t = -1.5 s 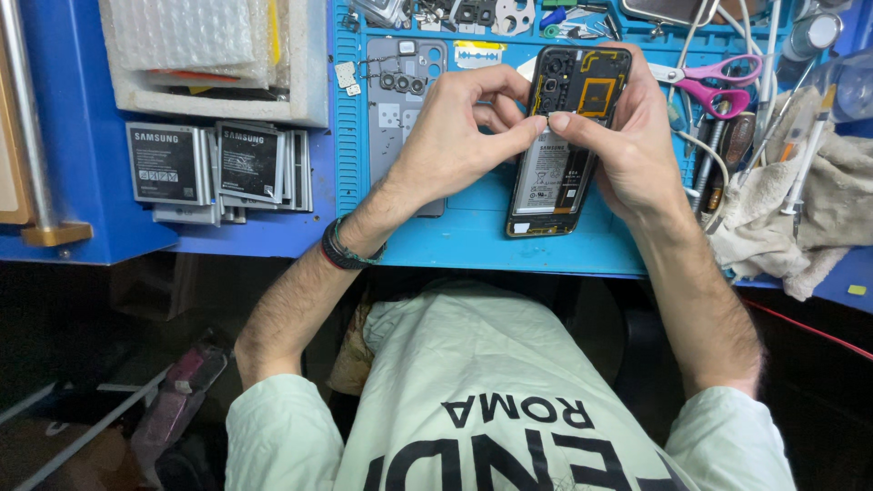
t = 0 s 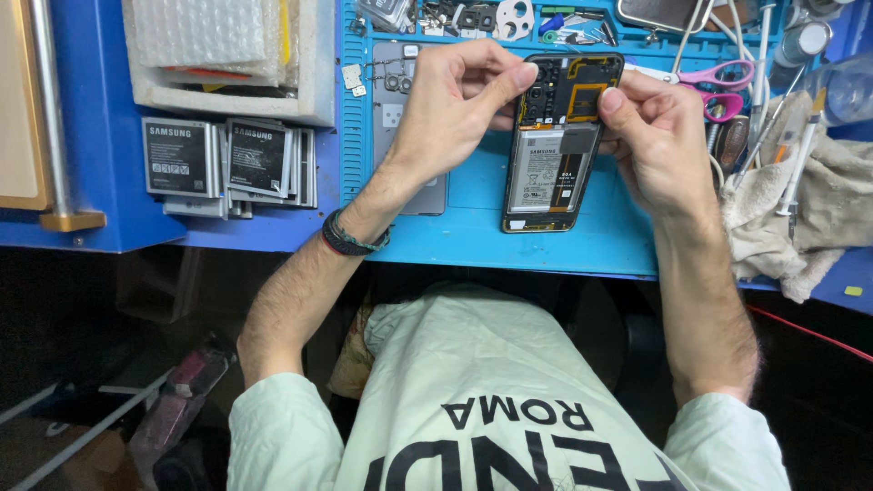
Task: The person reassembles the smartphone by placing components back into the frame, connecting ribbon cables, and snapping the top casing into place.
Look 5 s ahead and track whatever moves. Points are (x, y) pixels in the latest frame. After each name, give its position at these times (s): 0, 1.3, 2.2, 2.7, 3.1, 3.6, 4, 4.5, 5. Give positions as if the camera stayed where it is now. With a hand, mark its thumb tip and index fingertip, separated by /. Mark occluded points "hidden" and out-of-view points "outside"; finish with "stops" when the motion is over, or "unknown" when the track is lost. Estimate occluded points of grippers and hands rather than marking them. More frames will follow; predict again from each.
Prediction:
black Samsung smartphone with open back: (561, 142) (578, 127) (602, 115) (625, 92) (602, 78) (592, 104) (618, 41) (605, 51) (577, 77)
left hand: (535, 77)/(532, 90) (537, 108)/(548, 110) (569, 126)/(569, 141) (572, 175)/(522, 216) (597, 192)/(552, 219) (633, 200)/(566, 175) (571, 155)/outside (570, 207)/outside (547, 213)/(526, 20)
right hand: (604, 102)/(579, 92) (623, 108)/(607, 103) (656, 98)/(634, 112) (667, 85)/(630, 74) (599, 115)/(555, 82) (656, 73)/(550, 72) (693, 15)/(558, 0) (677, 33)/(559, 12) (636, 69)/(567, 62)

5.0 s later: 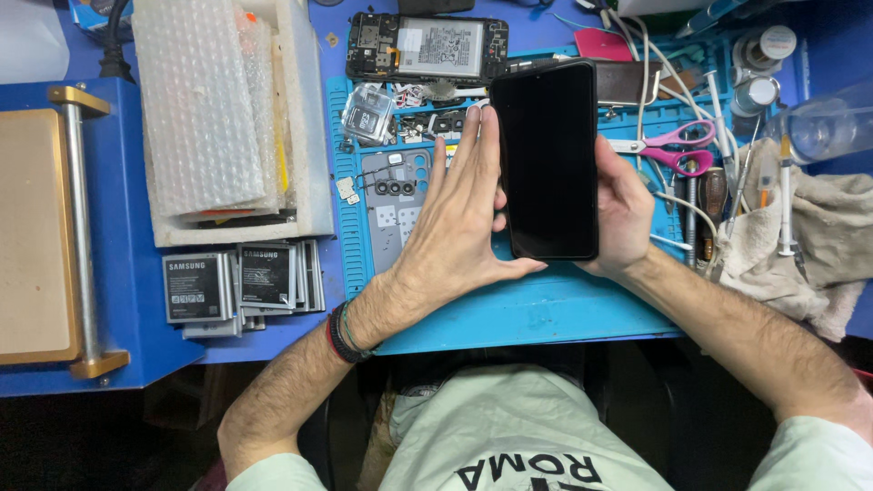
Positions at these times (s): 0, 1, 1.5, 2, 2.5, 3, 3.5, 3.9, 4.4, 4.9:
black Samsung smartphone with open back: (547, 161) (550, 159) (551, 159) (551, 159) (548, 159) (538, 173) (533, 186) (585, 233) (551, 278) (546, 282)
left hand: (547, 283)/(489, 127) (552, 282)/(490, 129) (554, 284)/(491, 129) (553, 282)/(490, 128) (553, 283)/(491, 128) (466, 155)/(473, 115) (452, 148)/(460, 140) (386, 138)/(420, 133) (346, 143)/(327, 191) (371, 136)/(344, 137)
right hand: (599, 147)/(535, 150) (600, 138)/(518, 153) (603, 139)/(519, 155) (600, 139)/(522, 151) (598, 140)/(508, 159) (599, 139)/(491, 163) (582, 160)/(484, 179) (585, 278)/(547, 218) (515, 337)/(496, 261) (553, 323)/(547, 240)

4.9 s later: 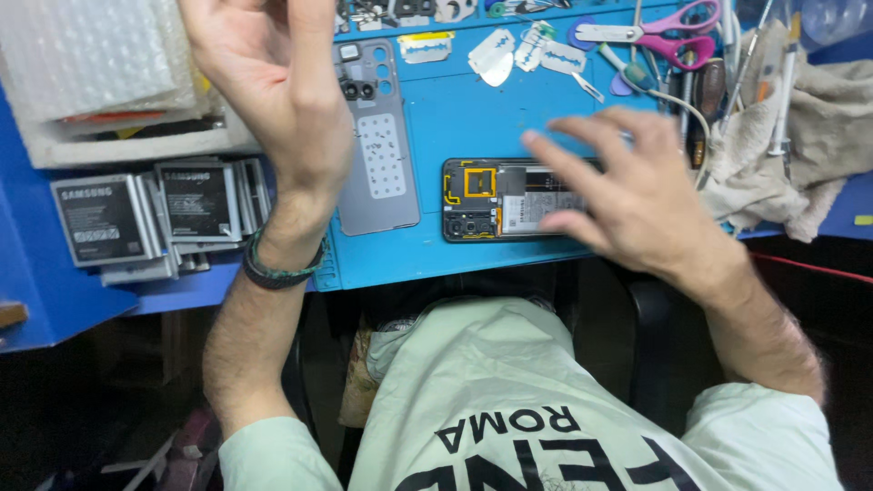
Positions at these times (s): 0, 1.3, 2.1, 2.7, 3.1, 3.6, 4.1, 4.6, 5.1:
pink-handled scissors: (647, 35) (647, 35) (647, 35) (649, 32) (741, 5) (559, 99) (556, 94) (598, 65) (560, 86)
white cotton swab: hidden (552, 120) (509, 66) (499, 69) (501, 56) (516, 64) (517, 66) (510, 42) (512, 58)
left hand: outside (558, 122)/(562, 119) (577, 80)/(582, 80) (549, 70)/(562, 57) (542, 56)/(555, 32) (553, 71)/(563, 49) (550, 68)/(564, 46) (536, 41)/(557, 19) (537, 60)/(553, 38)
right hand: (540, 238)/(534, 144) (569, 134)/(564, 122) (775, 112)/(785, 113) (721, 37)/(699, 1) (730, 33)/(753, 4) (550, 150)/(566, 109) (553, 146)/(565, 96) (572, 115)/(572, 96) (560, 135)/(574, 102)

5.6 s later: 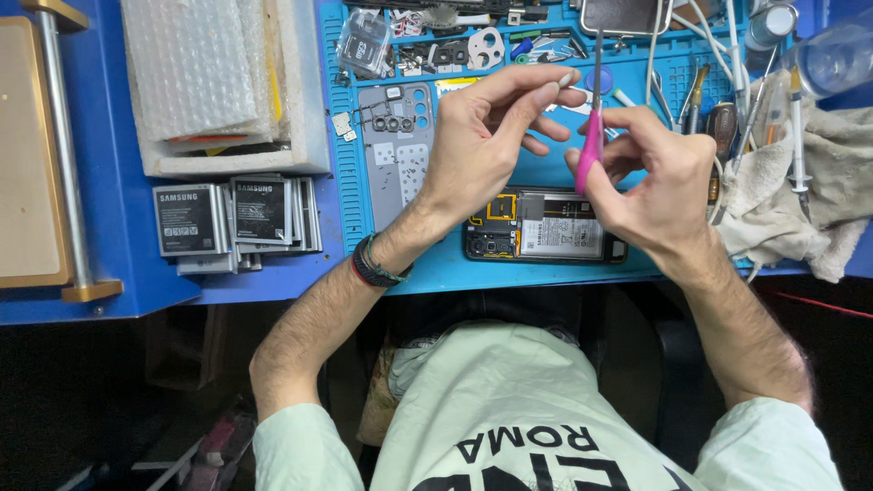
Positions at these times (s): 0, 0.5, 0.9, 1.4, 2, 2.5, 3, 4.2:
pink-handled scissors: (595, 113) (578, 129) (577, 113) (567, 124) (569, 125) (683, 78) (696, 73) (650, 53)
white cotton swab: (546, 95) (544, 102) (545, 94) (531, 89) (535, 93) (535, 87) (536, 93) (543, 123)
small green and white toothbrush: (628, 101) (628, 101) (628, 101) (628, 101) (628, 101) (628, 101) (628, 101) (643, 109)
left hand: (552, 97)/(574, 83) (555, 104)/(574, 96) (550, 94)/(570, 86) (545, 87)/(556, 102) (545, 93)/(558, 108) (545, 89)/(577, 75) (560, 94)/(567, 91) (575, 127)/(576, 124)
right hand: (573, 160)/(598, 132) (577, 170)/(590, 141) (582, 159)/(582, 134) (574, 168)/(585, 145) (575, 164)/(585, 143) (701, 119)/(721, 82) (705, 112)/(736, 87) (666, 132)/(677, 122)

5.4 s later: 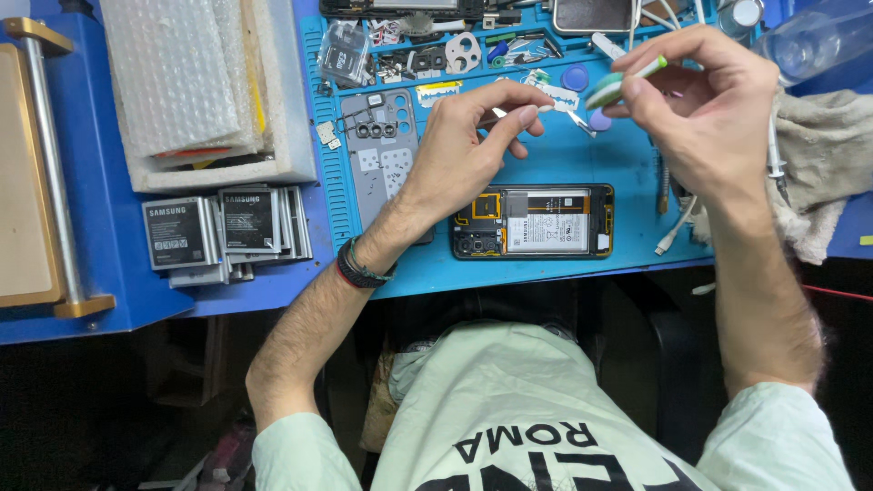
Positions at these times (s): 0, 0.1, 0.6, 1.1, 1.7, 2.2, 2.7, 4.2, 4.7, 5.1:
white cotton swab: (514, 116) (516, 116) (517, 124) (522, 133) (518, 125) (513, 114) (511, 120) (505, 112) (523, 141) (533, 134)
small green and white toothbrush: (625, 82) (609, 97) (614, 106) (604, 74) (604, 73) (616, 125) stops
clear plastic bottle: (817, 38) (817, 38) (817, 38) (817, 38) (817, 38) (817, 38) (826, 32) (677, 103) (706, 90) (733, 77)
left hand: (536, 116)/(554, 115) (536, 115)/(555, 112) (540, 126)/(559, 126) (545, 135)/(564, 133) (540, 127)/(557, 125) (527, 113)/(560, 104) (541, 121)/(548, 115) (522, 106)/(554, 71) (536, 112)/(544, 102) (531, 112)/(518, 123)
right hand: (620, 85)/(635, 79) (614, 103)/(619, 93) (619, 105)/(616, 107) (601, 73)/(608, 76) (603, 65)/(611, 74) (688, 97)/(724, 72) outside (614, 132)/(653, 74) unknown

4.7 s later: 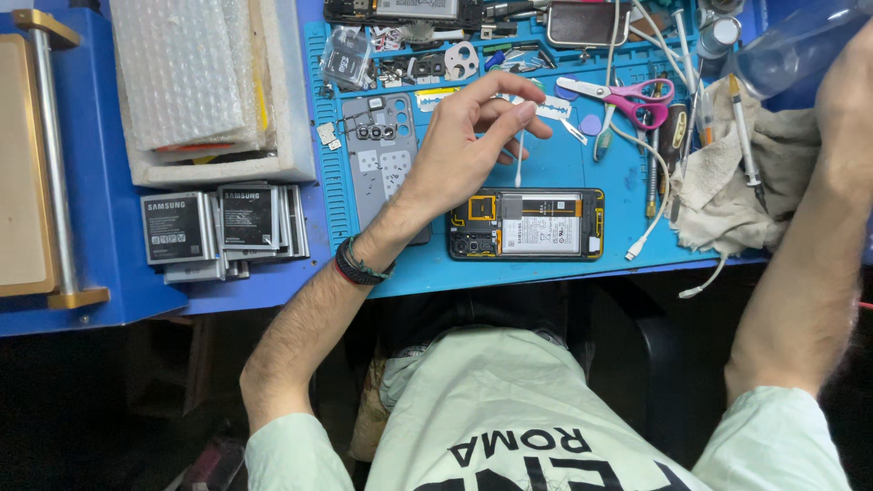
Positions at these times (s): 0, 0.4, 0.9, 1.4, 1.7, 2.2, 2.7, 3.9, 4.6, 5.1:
white cotton swab: (520, 143) (529, 136) (513, 91) (624, 10) (566, 74) (566, 71) (558, 76) (572, 91) (586, 93) (642, 89)
clear plastic bottle: (690, 101) (715, 89) (750, 73) (750, 73) (750, 73) (750, 73) (750, 73) (750, 73) (750, 73) hidden
left hand: (532, 115)/(540, 106) (528, 116)/(515, 126) (497, 86)/(491, 98) (461, 63)/(468, 81) (377, 49)/(373, 56) (380, 113)/(362, 111) (345, 117)/(362, 121) (519, 111)/(520, 84) (521, 115)/(521, 89) (530, 126)/(528, 94)

